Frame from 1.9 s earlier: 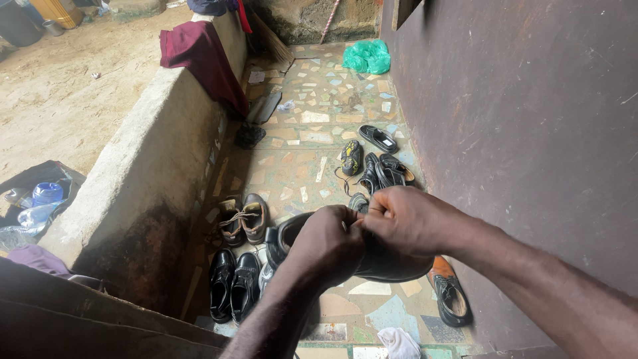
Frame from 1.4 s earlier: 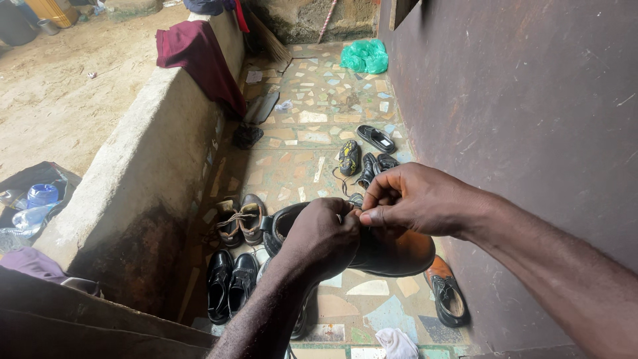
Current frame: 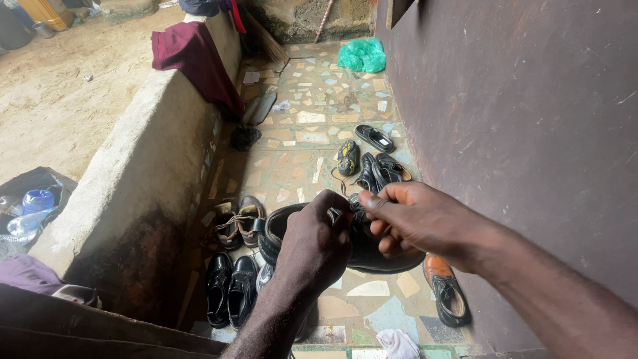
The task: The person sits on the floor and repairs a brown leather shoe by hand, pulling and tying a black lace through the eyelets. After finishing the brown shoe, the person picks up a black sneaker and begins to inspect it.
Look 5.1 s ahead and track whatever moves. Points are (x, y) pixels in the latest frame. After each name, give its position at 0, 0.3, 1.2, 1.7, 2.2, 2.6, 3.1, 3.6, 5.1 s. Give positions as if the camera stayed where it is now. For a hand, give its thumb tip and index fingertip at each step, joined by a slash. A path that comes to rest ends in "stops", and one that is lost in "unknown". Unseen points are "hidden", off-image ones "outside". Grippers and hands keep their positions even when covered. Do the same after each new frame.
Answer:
brown and black leather shoe: (359, 244) (362, 252) (367, 264) (367, 268) (367, 265) (367, 254) (371, 211) (363, 230) (385, 235)
left hand: (350, 217)/(349, 214) (352, 232)/(350, 224) (367, 237)/(369, 232) (365, 237)/(365, 243) (368, 232)/(368, 240) (361, 220)/(362, 217) (354, 199)/(364, 200) (363, 212)/(377, 221) (389, 218)/(393, 221)
right hand: (362, 188)/(377, 225) (362, 214)/(376, 238) (368, 222)/(381, 238) (377, 223)/(386, 242) (375, 217)/(388, 228) (374, 206)/(386, 219) (379, 237)/(400, 245) (404, 272)/(408, 307) (416, 249)/(412, 252)

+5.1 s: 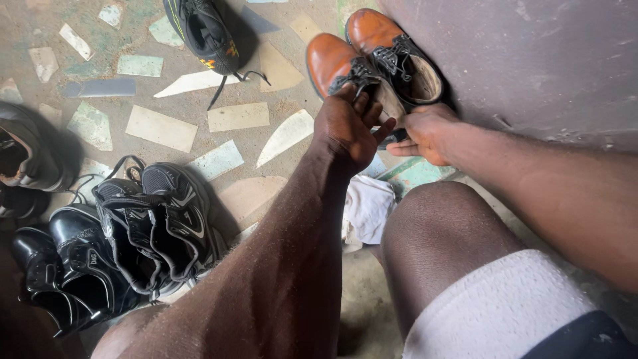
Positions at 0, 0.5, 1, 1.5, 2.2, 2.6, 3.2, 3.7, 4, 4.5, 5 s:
brown and black leather shoe: (351, 82) (375, 80) hidden hidden hidden hidden hidden hidden hidden hidden hidden
black and grey mesh sneaker: (181, 221) (181, 221) (181, 221) (181, 221) (181, 221) (181, 221) (159, 194) (34, 260) hidden hidden hidden
loose black shoelace: hidden hidden hidden hidden hidden hidden (221, 203) (178, 179) (119, 345) hidden hidden
left hand: (345, 90)/(356, 86) (333, 101)/(353, 100) (326, 113)/(344, 115) (248, 159)/(269, 157) (152, 202)/(164, 193) (156, 192)/(173, 191) (149, 197)/(164, 194) (88, 215)/(110, 206) (0, 235)/(85, 246) unknown
right hand: (405, 122)/(398, 125) (376, 124)/(370, 120) (387, 115)/(392, 107) (306, 141)/(311, 144) (188, 181)/(186, 178) (210, 174)/(208, 152) (225, 217)/(225, 205) (195, 190)/(190, 180) (180, 354)/(156, 342) unknown

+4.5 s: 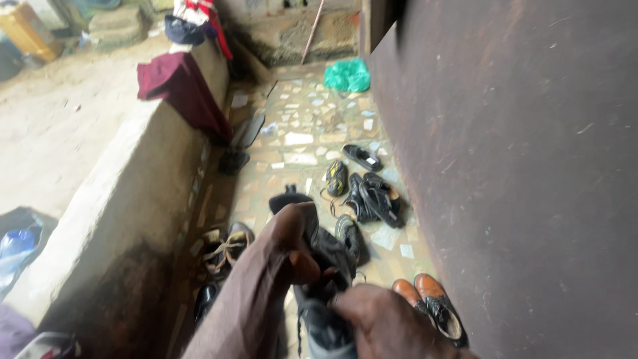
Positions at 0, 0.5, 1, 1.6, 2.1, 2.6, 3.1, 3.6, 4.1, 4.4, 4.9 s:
black and grey mesh sneaker: (329, 269) (345, 252) (350, 175) (336, 177) (377, 164) (380, 173) (393, 151) (378, 161) (388, 145) (380, 158) (374, 165)
loose black shoelace: (324, 307) (330, 311) (390, 262) (368, 134) (425, 215) (440, 222) (419, 243) (422, 242) (421, 223) (422, 227) (416, 232)
left hand: (321, 219)/(325, 229) (301, 214)/(321, 221) (241, 117)/(346, 149) (275, 121)/(342, 133) (349, 148)/(374, 157) (317, 138)/(352, 178) (346, 175)/(315, 165) (308, 156)/(327, 171) (359, 155)/(334, 156) (342, 165)/(337, 162) (343, 177)/(318, 164)
right hand: (344, 319)/(335, 321) (340, 314)/(344, 309) (389, 219)/(392, 241) (430, 40)/(397, 66) (382, 113)/(442, 98) (411, 117)/(451, 128) (437, 99)/(460, 131) (421, 112)/(451, 129) (431, 99)/(466, 117) (431, 103)/(455, 127) (423, 107)/(444, 127)

